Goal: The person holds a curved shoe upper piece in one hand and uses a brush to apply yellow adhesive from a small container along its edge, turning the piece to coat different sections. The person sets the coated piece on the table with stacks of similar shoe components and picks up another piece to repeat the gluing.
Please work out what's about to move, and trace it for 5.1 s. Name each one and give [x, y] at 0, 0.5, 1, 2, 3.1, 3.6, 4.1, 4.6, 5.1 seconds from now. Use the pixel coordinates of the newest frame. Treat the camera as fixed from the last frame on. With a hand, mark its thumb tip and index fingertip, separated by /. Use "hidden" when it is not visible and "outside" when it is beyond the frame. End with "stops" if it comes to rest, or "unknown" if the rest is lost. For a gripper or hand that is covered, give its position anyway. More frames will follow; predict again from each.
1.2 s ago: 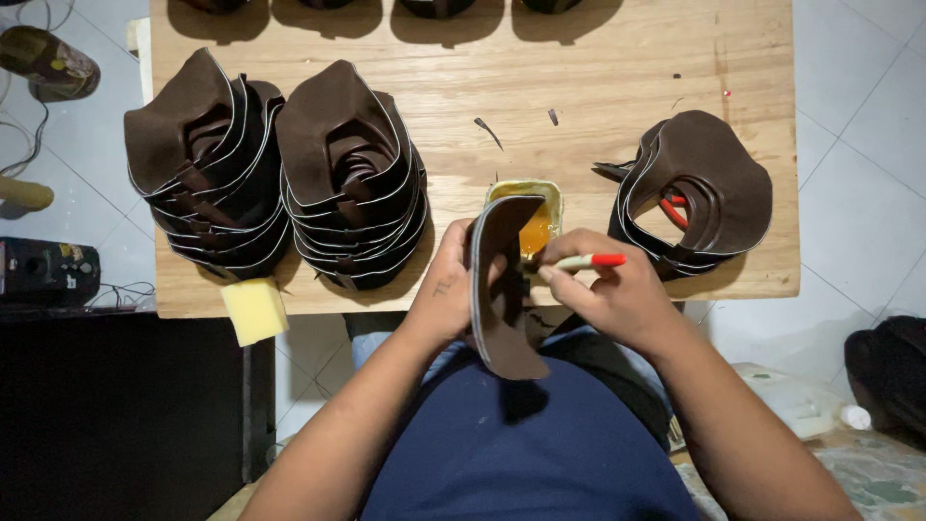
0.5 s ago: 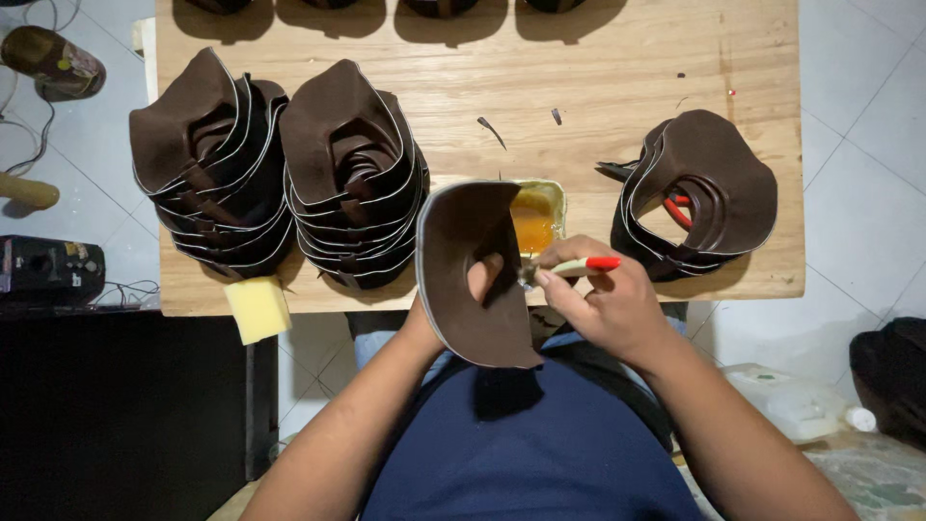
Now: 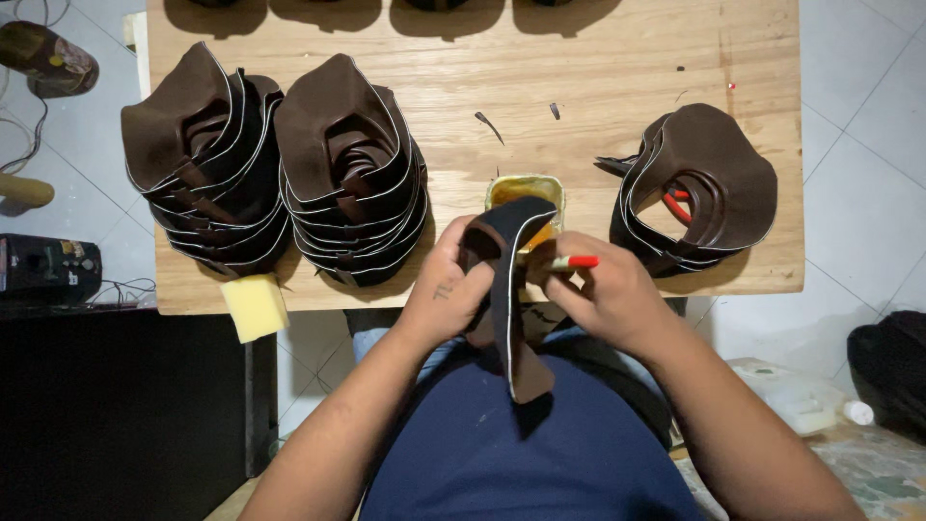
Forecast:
brown and black curved shoe upper: [509, 289] [501, 287] [502, 286] [484, 280] [460, 295] [506, 285] [488, 281] [456, 289] [467, 295]
cream glue brush with red tip: [561, 263] [569, 265] [576, 265] [595, 241] [587, 256] [576, 274] [569, 278] [594, 263] [592, 273]
left hand: [494, 266]/[499, 227] [487, 239]/[492, 216] [485, 234]/[492, 210] [483, 232]/[482, 200] [490, 238]/[498, 228] [495, 241]/[499, 219] [496, 235]/[497, 216] [497, 244]/[502, 230] [493, 232]/[488, 228]
right hand: [547, 283]/[548, 264] [549, 276]/[546, 257] [556, 279]/[553, 261] [564, 256]/[567, 239] [558, 268]/[559, 249] [545, 264]/[541, 233] [547, 288]/[545, 273] [565, 272]/[569, 252] [562, 281]/[559, 269]

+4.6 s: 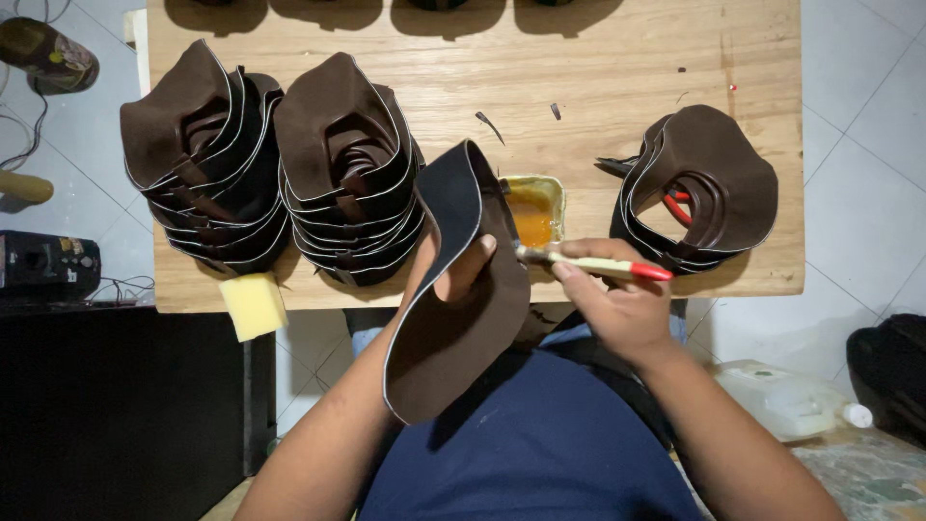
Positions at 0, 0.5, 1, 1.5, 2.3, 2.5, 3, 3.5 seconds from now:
brown and black curved shoe upper: [456, 289] [467, 296] [470, 321] [483, 305] [464, 311] [450, 297] [473, 279] [479, 273]
cream glue brush with red tip: [595, 265] [592, 275] [599, 265] [569, 274] [559, 222] [550, 217] [605, 225] [606, 222]
left hand: [497, 245]/[503, 231] [493, 233]/[488, 229] [507, 274]/[509, 231] [507, 272]/[501, 240] [488, 298]/[488, 235] [472, 283]/[472, 241] [497, 268]/[489, 256] [503, 257]/[502, 229]
right hand: [566, 274]/[569, 253] [562, 283]/[559, 270] [565, 270]/[567, 256] [543, 272]/[545, 253] [544, 231]/[549, 214] [535, 227]/[539, 211] [578, 237]/[580, 221] [575, 227]/[579, 213]

